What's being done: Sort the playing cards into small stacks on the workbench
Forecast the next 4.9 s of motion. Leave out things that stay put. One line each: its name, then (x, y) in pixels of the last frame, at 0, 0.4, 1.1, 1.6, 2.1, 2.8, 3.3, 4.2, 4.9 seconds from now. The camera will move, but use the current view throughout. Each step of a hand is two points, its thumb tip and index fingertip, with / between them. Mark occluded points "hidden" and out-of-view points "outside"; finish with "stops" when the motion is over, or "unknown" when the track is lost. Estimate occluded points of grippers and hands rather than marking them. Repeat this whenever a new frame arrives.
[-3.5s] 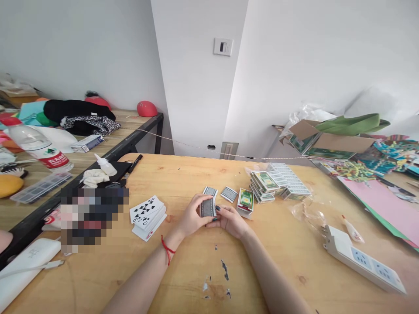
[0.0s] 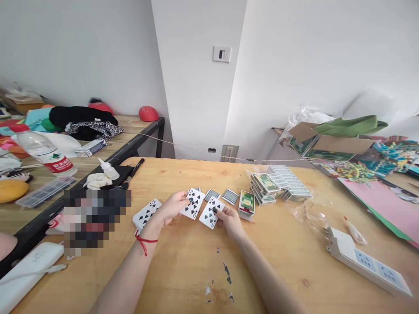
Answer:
nine of spades card: (211, 212) (220, 202) (214, 206) (213, 210) (211, 211) (211, 211) (210, 214) stops
ten of spades card: (193, 203) (203, 202) (211, 213) (212, 211) (210, 211) (211, 212) stops
left hand: (193, 202)/(194, 201) (203, 209)/(206, 197) (211, 208)/(213, 204) (210, 208)/(210, 206) (209, 210)/(208, 204) (207, 209)/(206, 206) (206, 215)/(205, 212) (205, 215)/(204, 213) (205, 219)/(208, 212)
right hand: (215, 210)/(213, 211) (219, 209)/(219, 205) (222, 203)/(218, 206) (220, 208)/(218, 206) (218, 209)/(218, 211) (219, 209)/(220, 211) (215, 216)/(217, 213) (215, 219)/(216, 212) (216, 222)/(216, 215)

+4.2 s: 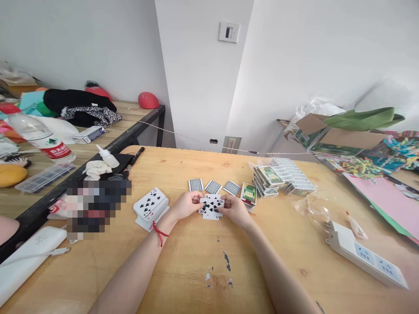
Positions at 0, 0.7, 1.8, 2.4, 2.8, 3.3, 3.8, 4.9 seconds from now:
right hand: (216, 210)/(217, 203) (216, 213)/(217, 205) (218, 213)/(217, 206) (217, 213)/(217, 205) (217, 213)/(216, 205) (217, 213)/(217, 206) (216, 216)/(217, 206) (220, 214)/(221, 210)

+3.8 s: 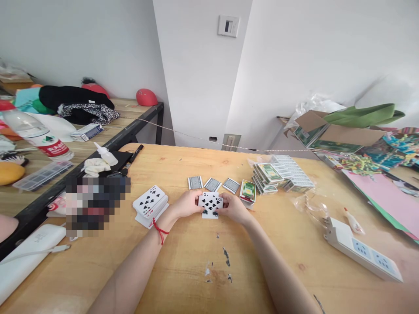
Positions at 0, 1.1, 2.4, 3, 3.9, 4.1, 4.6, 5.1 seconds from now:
nine of spades card: (210, 205) (211, 205) (211, 206) (211, 211) (210, 211) (211, 212) (217, 198) (218, 183)
ten of spades card: (211, 201) (211, 202) (211, 203) (211, 208) (211, 209) (211, 210) (216, 198) (210, 190)
left hand: (205, 211)/(211, 200) (203, 210)/(202, 206) (202, 209)/(200, 208) (203, 212)/(202, 213) (202, 213)/(203, 213) (202, 215)/(203, 215) (205, 207)/(208, 197) (208, 193)/(212, 185)
right hand: (216, 213)/(216, 203) (219, 211)/(221, 207) (220, 212)/(223, 209) (221, 214)/(222, 214) (222, 217)/(224, 216) (222, 218)/(224, 218) (221, 209)/(221, 202) (217, 191)/(223, 179)

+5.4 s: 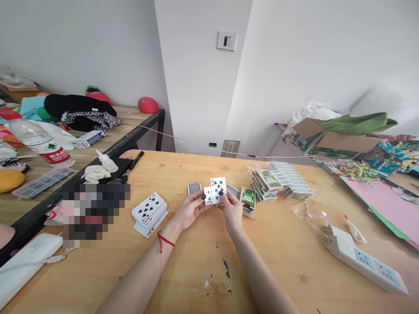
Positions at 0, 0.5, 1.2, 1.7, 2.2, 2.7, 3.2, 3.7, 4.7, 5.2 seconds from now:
nine of spades card: (219, 188) (220, 195) (220, 196) (202, 203) (199, 203) (200, 202) (201, 202) hidden hidden hidden
ten of spades card: (209, 195) (210, 196) (213, 196) (211, 199) (210, 202) (211, 202) (211, 201) (211, 202) (208, 205) (209, 205)
left hand: (206, 198)/(210, 191) (204, 200)/(208, 192) (205, 200)/(209, 193) (205, 200)/(208, 198) (204, 200)/(206, 201) (200, 196)/(205, 197) (203, 200)/(208, 194) (206, 201)/(209, 194) (203, 197)/(200, 204) (201, 197)/(202, 204)
right hand: (223, 194)/(222, 188) (216, 199)/(218, 195) (218, 200)/(218, 197) (214, 202)/(214, 196) (212, 201)/(211, 201) (213, 202)/(212, 200) (214, 201)/(212, 198) (214, 202)/(213, 199) (210, 205)/(208, 204) (211, 204)/(210, 204)

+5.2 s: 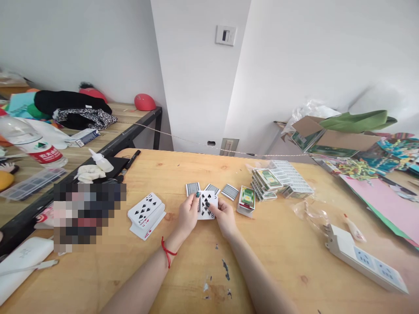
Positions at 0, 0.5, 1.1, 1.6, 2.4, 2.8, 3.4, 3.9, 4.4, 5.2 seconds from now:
left hand: (199, 198)/(201, 204) (204, 202)/(202, 209) (200, 200)/(206, 199) (201, 201)/(206, 199) (205, 204)/(204, 200) (204, 205)/(204, 199) (203, 205)/(205, 199) (203, 206)/(204, 199) stops

